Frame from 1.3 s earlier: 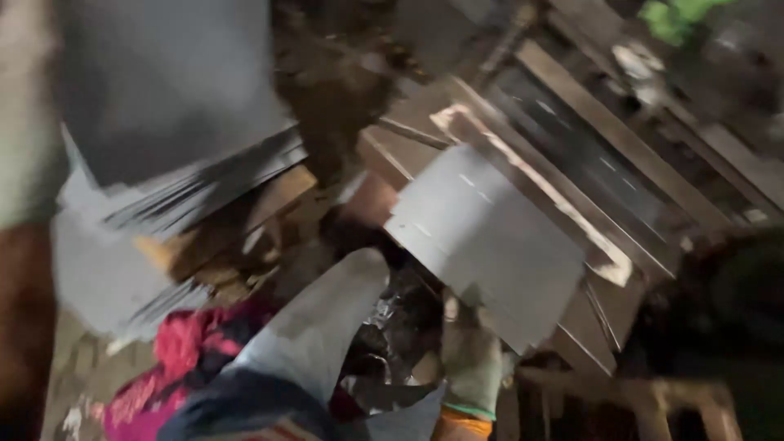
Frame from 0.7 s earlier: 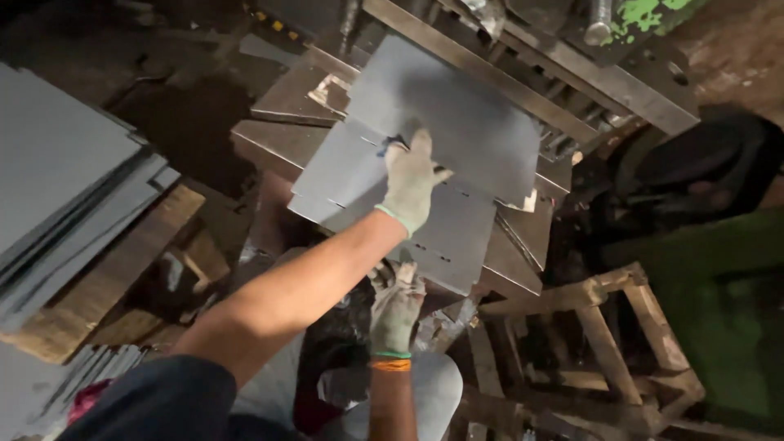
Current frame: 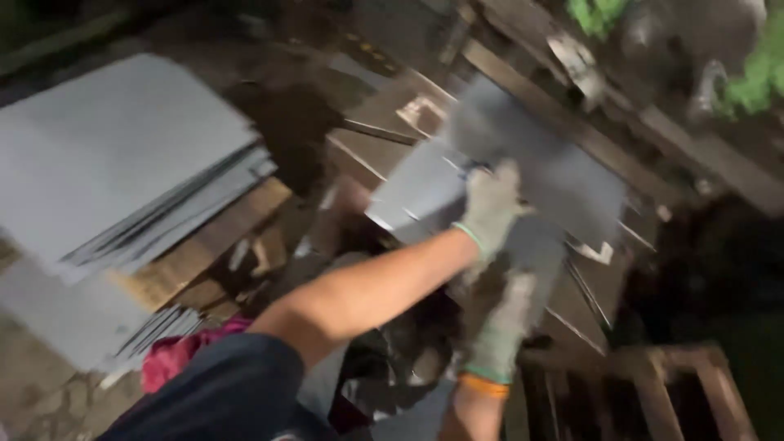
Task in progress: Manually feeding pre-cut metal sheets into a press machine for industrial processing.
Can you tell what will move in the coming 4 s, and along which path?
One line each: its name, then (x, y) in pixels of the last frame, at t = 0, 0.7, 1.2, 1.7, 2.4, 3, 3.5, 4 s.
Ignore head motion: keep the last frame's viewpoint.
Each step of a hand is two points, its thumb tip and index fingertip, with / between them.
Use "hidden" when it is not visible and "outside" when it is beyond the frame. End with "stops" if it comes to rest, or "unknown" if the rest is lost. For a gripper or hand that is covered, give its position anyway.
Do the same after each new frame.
grey metal sheet: (537, 162) (544, 163) (428, 290) (426, 285) (426, 295) (466, 165) (479, 136) (507, 182)
grey metal sheet: (116, 153) (96, 147) (416, 142) (534, 163) (530, 165) (454, 225) (401, 267) (412, 304)
left hand: (512, 169)/(515, 171) (185, 203)/(171, 177) (372, 150)/(364, 168) (508, 168)/(495, 176) (498, 200)/(481, 197) (416, 137)/(412, 143) (479, 179)/(481, 176) (429, 193)/(435, 193)
right hand: (522, 279)/(509, 264) (546, 209)/(533, 198) (436, 352)/(441, 333) (426, 361)/(435, 344) (465, 370)/(465, 348) (514, 262)/(497, 251) (410, 348)/(397, 334) (399, 369)/(401, 344)

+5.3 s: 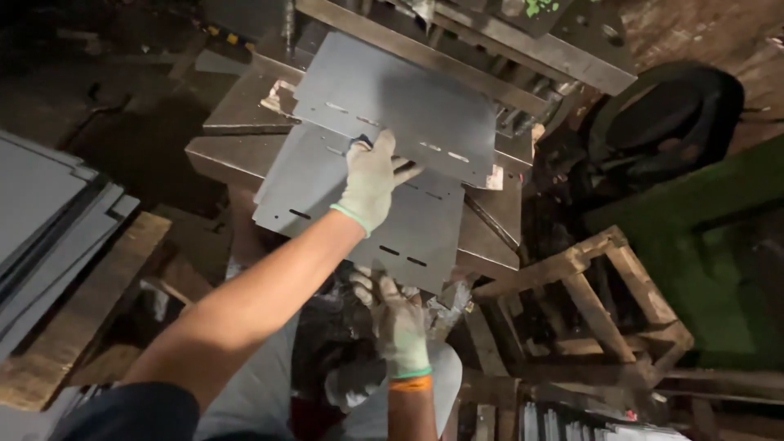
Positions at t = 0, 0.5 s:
right hand: (391, 276)/(385, 266) (393, 258)/(369, 272)

